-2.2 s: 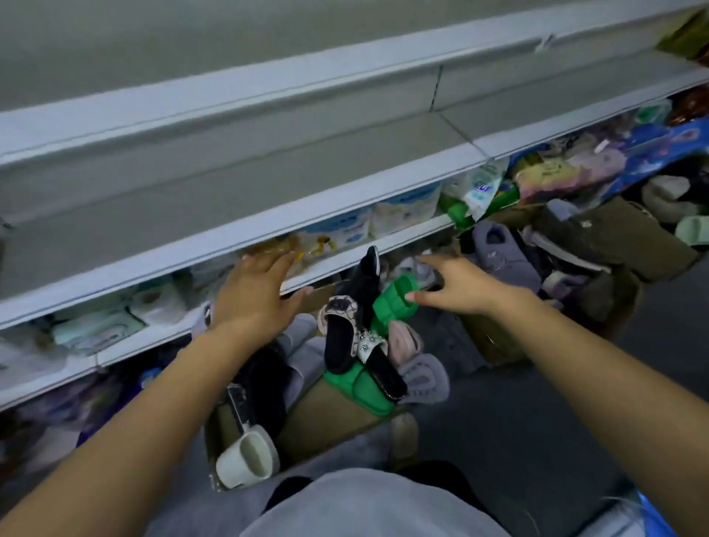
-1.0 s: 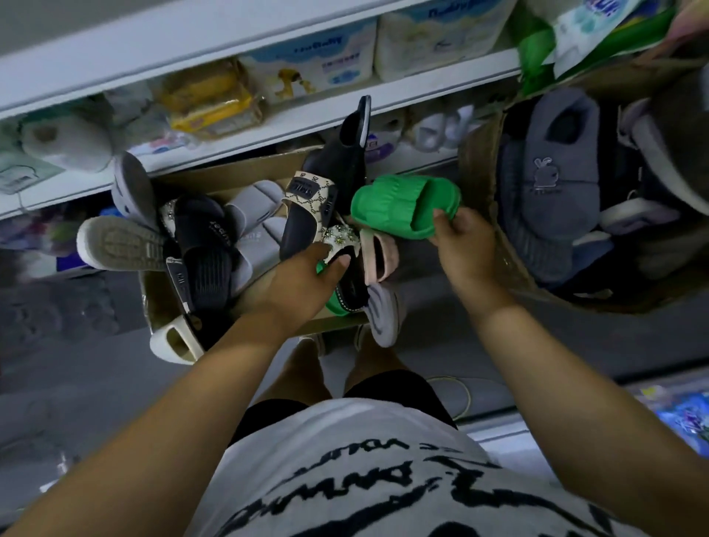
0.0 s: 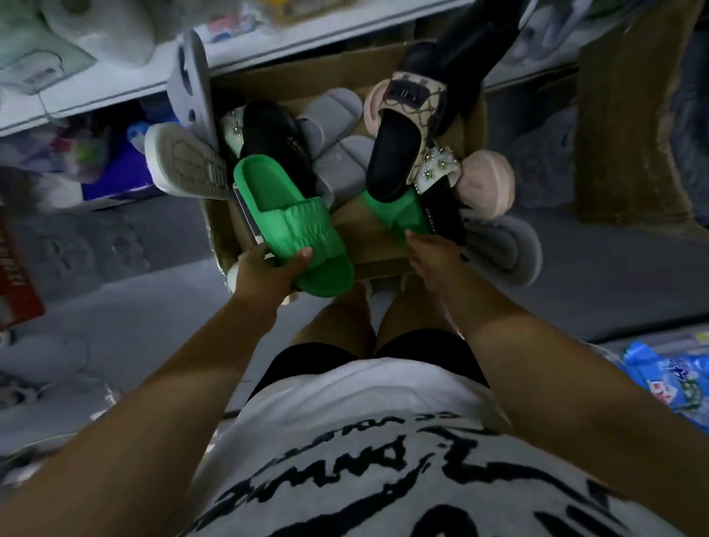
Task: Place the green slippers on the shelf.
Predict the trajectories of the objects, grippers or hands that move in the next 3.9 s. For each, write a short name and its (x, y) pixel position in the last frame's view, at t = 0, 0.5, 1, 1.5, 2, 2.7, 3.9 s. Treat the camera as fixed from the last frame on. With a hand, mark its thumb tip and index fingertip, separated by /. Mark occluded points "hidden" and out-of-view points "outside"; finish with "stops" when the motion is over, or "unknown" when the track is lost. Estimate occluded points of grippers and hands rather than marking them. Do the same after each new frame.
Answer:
green slipper: (292, 226) (291, 222) (287, 217) (287, 205) (231, 233) (237, 270) (252, 275)
green slipper: (399, 213) (391, 210) (399, 218) (388, 241) (349, 222) (340, 210) (355, 236)
left hand: (310, 252)/(298, 245) (306, 260)/(290, 247) (302, 254)/(292, 240) (297, 242)/(293, 226) (240, 268)/(234, 246) (245, 303)/(244, 289) (247, 315)/(235, 297)
right hand: (405, 232)/(406, 243) (390, 205)/(397, 209) (405, 207)/(411, 210) (400, 231)/(413, 228) (351, 223)/(341, 206) (335, 267)/(376, 252) (343, 247)/(351, 235)

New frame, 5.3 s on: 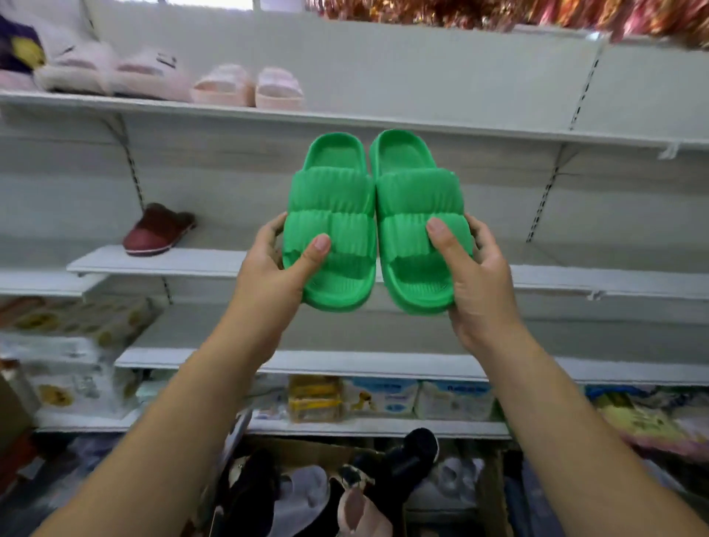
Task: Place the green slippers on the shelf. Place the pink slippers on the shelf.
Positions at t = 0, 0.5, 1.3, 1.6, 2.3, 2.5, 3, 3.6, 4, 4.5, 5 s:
green slipper: (331, 223) (340, 87) (330, 86) (328, 86) (325, 89) (325, 88) (320, 91) hidden hidden hidden hidden
green slipper: (418, 220) (413, 88) (390, 87) (383, 88) (376, 97) (376, 94) (370, 96) hidden hidden hidden hidden
pink slipper: (361, 514) (361, 514) (361, 514) (361, 514) (361, 514) (361, 514) (361, 514) (361, 514) (361, 514) (366, 520) (345, 520)
left hand: (326, 240)/(303, 218) (343, 72)/(328, 87) (347, 110)/(317, 88) (339, 100)/(313, 85) (335, 101)/(313, 110) (337, 99)/(315, 104) (318, 149)/(310, 128) (304, 330)/(300, 308) (300, 441)/(298, 418) (305, 520)/(298, 497) (330, 501)/(313, 507)
right hand: (430, 228)/(444, 214) (407, 73)/(422, 95) (375, 117)/(419, 88) (373, 115)/(402, 96) (374, 114)/(399, 95) (372, 112)/(399, 95) (369, 171)/(387, 132) (356, 352)/(371, 312) (366, 471)/(387, 449) (379, 512)/(387, 530) (361, 519)/(361, 520)

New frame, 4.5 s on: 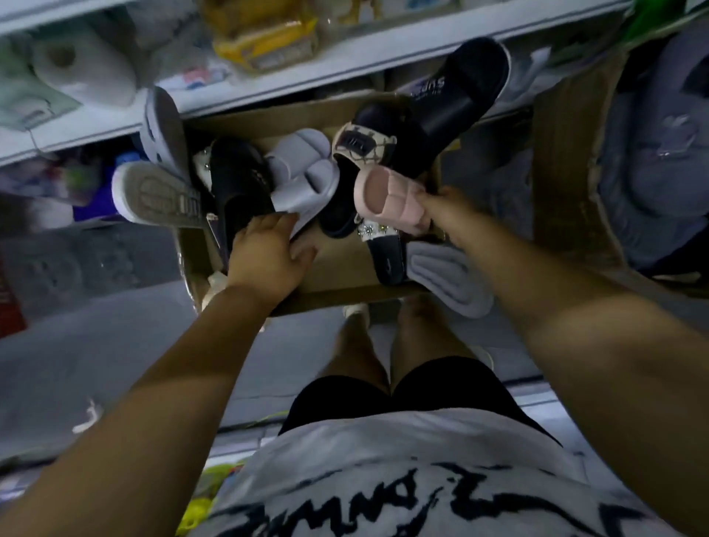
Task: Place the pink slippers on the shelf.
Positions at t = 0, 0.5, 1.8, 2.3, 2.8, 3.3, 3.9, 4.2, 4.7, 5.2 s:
pink slipper: (392, 200) (366, 217) (306, 225) (300, 232) (259, 227) (136, 202) (161, 213) (214, 210) (433, 246) hidden
pink slipper: hidden (395, 176) (384, 194) (388, 195) (370, 235) (301, 272) (294, 297) (373, 286) (652, 347) outside
left hand: (314, 244)/(295, 213) (342, 212)/(320, 214) (288, 273)/(285, 272) (288, 278)/(285, 279) (252, 276)/(249, 275) (152, 257)/(165, 252) (164, 272)/(170, 257) (222, 272)/(223, 261) (398, 314)/(384, 291) (507, 368)/(473, 288)
right hand: (410, 191)/(419, 200) (387, 208)/(386, 205) (392, 197)/(400, 207) (403, 205)/(411, 210) (408, 247)/(410, 248) (377, 227)/(362, 227) (328, 202)/(365, 189) (383, 228)/(470, 195) outside outside

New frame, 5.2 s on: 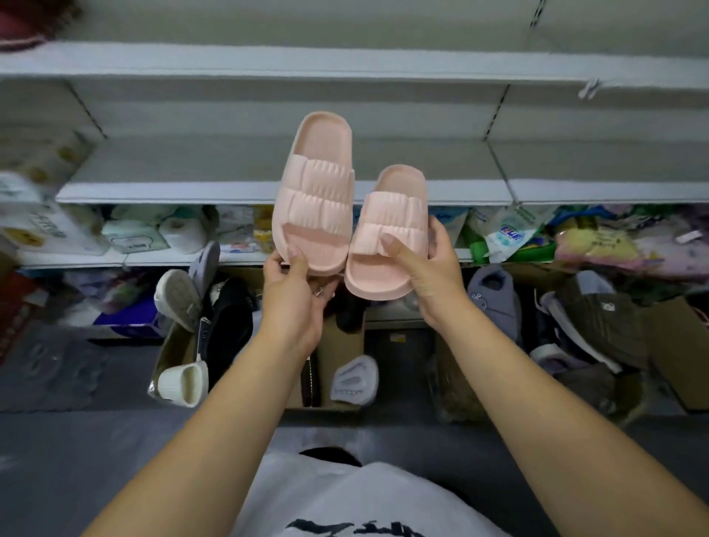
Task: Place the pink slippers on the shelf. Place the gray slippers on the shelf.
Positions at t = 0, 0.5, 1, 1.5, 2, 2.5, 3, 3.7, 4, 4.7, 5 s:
pink slipper: (316, 193) outside outside outside outside outside outside outside outside hidden hidden
pink slipper: (389, 233) (432, 13) outside outside outside outside outside outside outside hidden hidden
left hand: (297, 249)/(298, 242) (305, 39)/(273, 14) outside outside outside outside outside outside (318, 62)/outside (266, 327)/(252, 307) (288, 368)/(274, 347)
right hand: (383, 240)/(415, 216) (434, 20)/outside outside outside outside outside outside outside (385, 64)/(396, 2) (332, 329)/(343, 302) (359, 363)/(372, 369)

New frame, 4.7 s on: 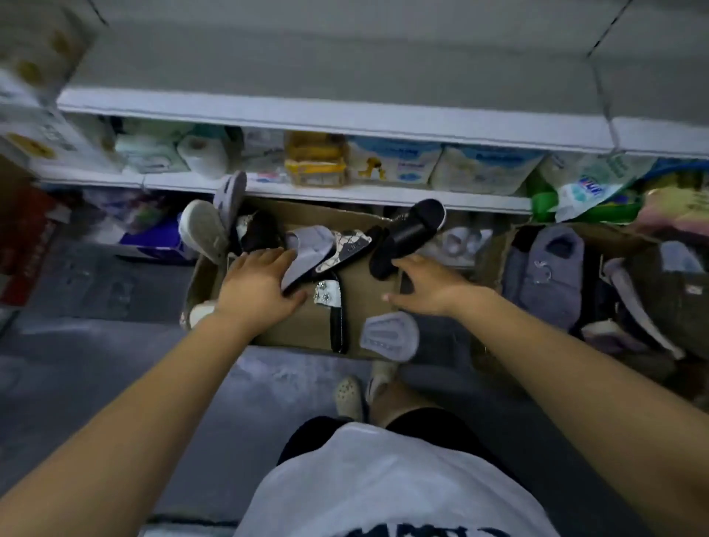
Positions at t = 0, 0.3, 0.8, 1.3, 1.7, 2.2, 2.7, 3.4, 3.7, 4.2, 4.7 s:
gray slipper: (390, 335) (389, 330) (362, 288) (302, 263) (295, 267) (335, 264) (340, 289) (342, 308) (377, 344) (383, 319) (347, 297)
gray slipper: (307, 257) (307, 257) (307, 257) (307, 257) (307, 257) (299, 248) (305, 252) (340, 253) (377, 281) (406, 252) (388, 230)
left hand: (309, 291)/(290, 261) (326, 328)/(310, 300) (338, 276)/(332, 307) (293, 257)/(311, 269) (268, 255)/(285, 266) (280, 251)/(279, 268) (295, 247)/(297, 256) (326, 263)/(331, 269) (358, 290)/(362, 303) (380, 255)/(384, 267) (356, 233)/(351, 221)
right hand: (381, 295)/(392, 260) (399, 324)/(412, 330) (378, 288)/(382, 277) (343, 271)/(342, 284) (308, 299)/(321, 296) (328, 293)/(357, 296) (350, 310)/(368, 308) (384, 300)/(384, 288) (420, 321)/(425, 315) (451, 289)/(441, 289) (439, 262)/(429, 282)

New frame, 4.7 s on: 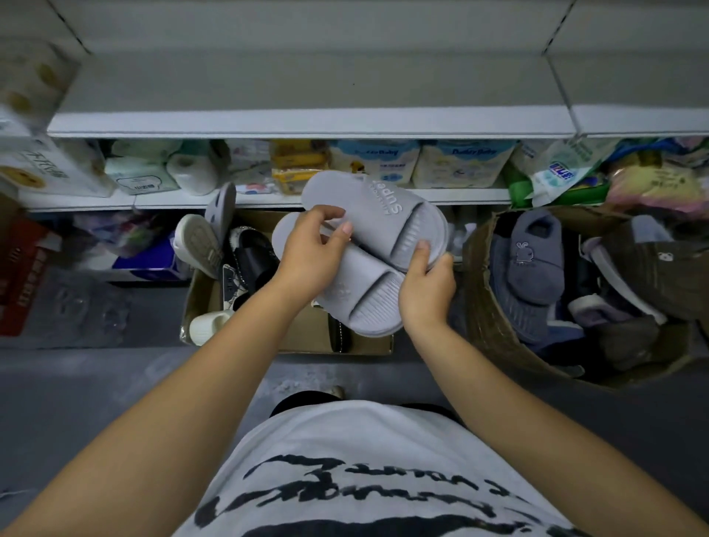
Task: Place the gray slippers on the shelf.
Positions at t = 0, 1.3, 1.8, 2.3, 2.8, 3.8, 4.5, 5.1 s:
gray slipper: (345, 278) (467, 174) outside hidden hidden outside hidden hidden
gray slipper: (377, 218) (519, 146) outside hidden hidden outside hidden hidden
left hand: (347, 220)/(342, 212) (483, 217)/(402, 171) outside unknown
right hand: (426, 242)/(419, 262) (518, 203)/(548, 181) outside unknown

